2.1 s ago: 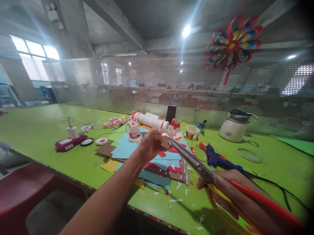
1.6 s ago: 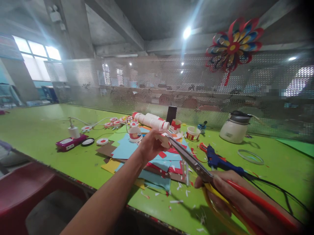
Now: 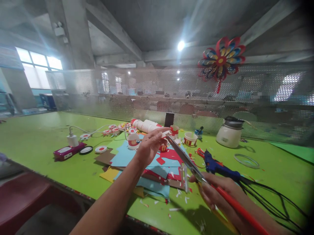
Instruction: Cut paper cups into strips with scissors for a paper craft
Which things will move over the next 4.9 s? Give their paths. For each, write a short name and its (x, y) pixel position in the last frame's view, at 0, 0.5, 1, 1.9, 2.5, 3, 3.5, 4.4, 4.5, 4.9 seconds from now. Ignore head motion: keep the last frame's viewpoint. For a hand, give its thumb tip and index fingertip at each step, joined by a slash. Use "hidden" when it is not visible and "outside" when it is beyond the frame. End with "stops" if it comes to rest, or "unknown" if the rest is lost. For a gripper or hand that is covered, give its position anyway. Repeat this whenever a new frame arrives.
large scissors with red and yellow handles: (202, 180) (205, 181) (204, 182) (205, 184) (206, 180) (212, 171) (206, 186) (207, 184) stops
white round paper cup base: (165, 134) (168, 135) (168, 135) (168, 135) (168, 136) (163, 137) (165, 142) (162, 145) stops
left hand: (162, 133)/(169, 130) (164, 135)/(171, 130) (165, 135)/(172, 130) (167, 135)/(171, 130) (167, 136)/(171, 133) (159, 131)/(167, 132) (161, 135)/(168, 139) (160, 137)/(166, 141) stops
right hand: (198, 182)/(194, 193) (196, 184)/(186, 180) (195, 186)/(192, 190) (194, 180)/(194, 182) (193, 181)/(194, 189) (210, 174)/(212, 191) (215, 189)/(203, 191) (217, 189)/(205, 190) (215, 187)/(204, 191) (210, 191)/(201, 194)

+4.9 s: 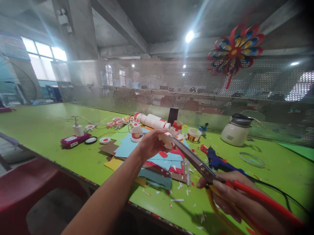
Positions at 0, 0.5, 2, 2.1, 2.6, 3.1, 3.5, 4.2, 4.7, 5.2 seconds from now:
large scissors with red and yellow handles: (212, 179) (212, 179) (211, 173) (214, 170) (209, 177) (208, 176) (208, 176) (209, 174) (209, 174) (212, 175)
white round paper cup base: (167, 140) (167, 139) (168, 135) (169, 132) (172, 131) (172, 130) (173, 131) (172, 133) (171, 133) (168, 133)
left hand: (166, 131)/(172, 136) (167, 131)/(171, 137) (168, 127)/(173, 134) (167, 126)/(175, 129) (169, 131)/(177, 123) (171, 131)/(178, 123) (171, 132)/(178, 124) (172, 132)/(178, 127) (172, 133)/(178, 128) (173, 135)/(177, 129)
right hand: (214, 185)/(204, 188) (206, 183)/(210, 200) (209, 177)/(215, 198) (210, 176)/(214, 196) (199, 179)/(192, 182) (196, 180)/(192, 182) (197, 179)/(193, 184) (208, 179)/(208, 195) (203, 177)/(208, 195) (206, 178)/(214, 202)

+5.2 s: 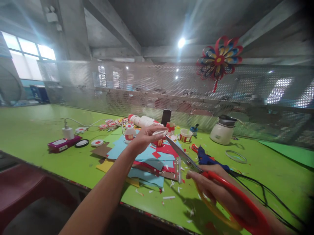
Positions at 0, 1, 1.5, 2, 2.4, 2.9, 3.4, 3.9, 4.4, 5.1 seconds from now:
large scissors with red and yellow handles: (198, 170) (199, 165) (193, 163) (185, 173) stops
white round paper cup base: (160, 133) (160, 131) (169, 139) (167, 146) (171, 150) (173, 153) (178, 148) stops
left hand: (165, 135)/(168, 130) (157, 128)/(164, 128) (166, 130)/(176, 133) (167, 133)/(175, 141) (173, 137)/(180, 149) (179, 140)/(183, 155) (183, 144)/(179, 150) (182, 147)/(180, 148) (182, 154)/(188, 144) (178, 151)/(184, 138)
right hand: (194, 173)/(201, 195) (197, 174)/(192, 176) (189, 165)/(191, 159) (187, 161)/(185, 159) (179, 148)/(179, 151) (183, 151)/(179, 154) (179, 148)/(182, 153) (182, 151)/(182, 152) (185, 153)/(185, 155) (187, 155)/(184, 157)

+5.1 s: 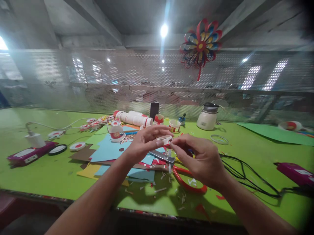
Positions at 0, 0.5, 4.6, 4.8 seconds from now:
large scissors with red and yellow handles: (175, 163) (175, 163) (200, 141) (193, 135)
white round paper cup base: (164, 140) (154, 133) (151, 129) (155, 130)
left hand: (165, 143)/(170, 129) (150, 121)/(163, 131) (146, 120)/(158, 125) (151, 131)/(163, 122)
right hand: (174, 146)/(171, 149) (178, 151)/(178, 151) (200, 148)/(193, 139) (189, 144)/(185, 140)

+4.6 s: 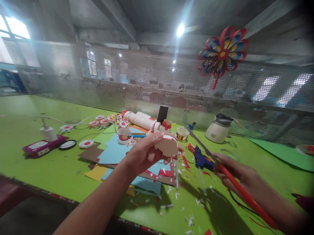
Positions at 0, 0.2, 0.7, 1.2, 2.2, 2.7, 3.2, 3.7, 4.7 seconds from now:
large scissors with red and yellow handles: (216, 162) (209, 154) (198, 152) (195, 156) (182, 166) (181, 164) (181, 167) (180, 169) (179, 166)
white round paper cup base: (167, 146) (173, 148) (174, 149) (172, 144) (159, 134) (164, 136) (171, 142) (172, 139) (169, 140)
left hand: (164, 136)/(175, 141) (170, 151)/(181, 140) (175, 159)/(183, 142) (171, 140)/(176, 136) (154, 127)/(163, 128) (166, 138)/(166, 130) (178, 153)/(173, 134) (175, 148)/(170, 133) (165, 136)/(170, 132)
right hand: (215, 169)/(206, 156) (203, 164)/(198, 157) (192, 159)/(190, 157) (190, 164)/(189, 166) (182, 172)/(178, 162) (180, 171)/(177, 162) (179, 173)/(177, 165) (180, 176)/(177, 168) (181, 174)/(178, 163)

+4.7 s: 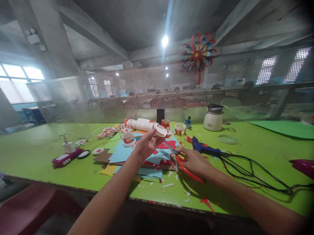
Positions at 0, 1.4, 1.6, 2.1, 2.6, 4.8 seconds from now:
white round paper cup base: (161, 131) (166, 145) (166, 144) (164, 141) (162, 140) (116, 158)
left hand: (156, 129)/(161, 125) (167, 137)/(170, 144) (166, 136)/(169, 142) (163, 134)/(166, 136) (159, 134)/(165, 133) (125, 142)/(124, 140)
right hand: (179, 159)/(176, 152) (180, 161)/(182, 158) (180, 161)/(182, 157) (180, 158)/(182, 153) (182, 158)/(184, 153) (176, 160)/(177, 153)

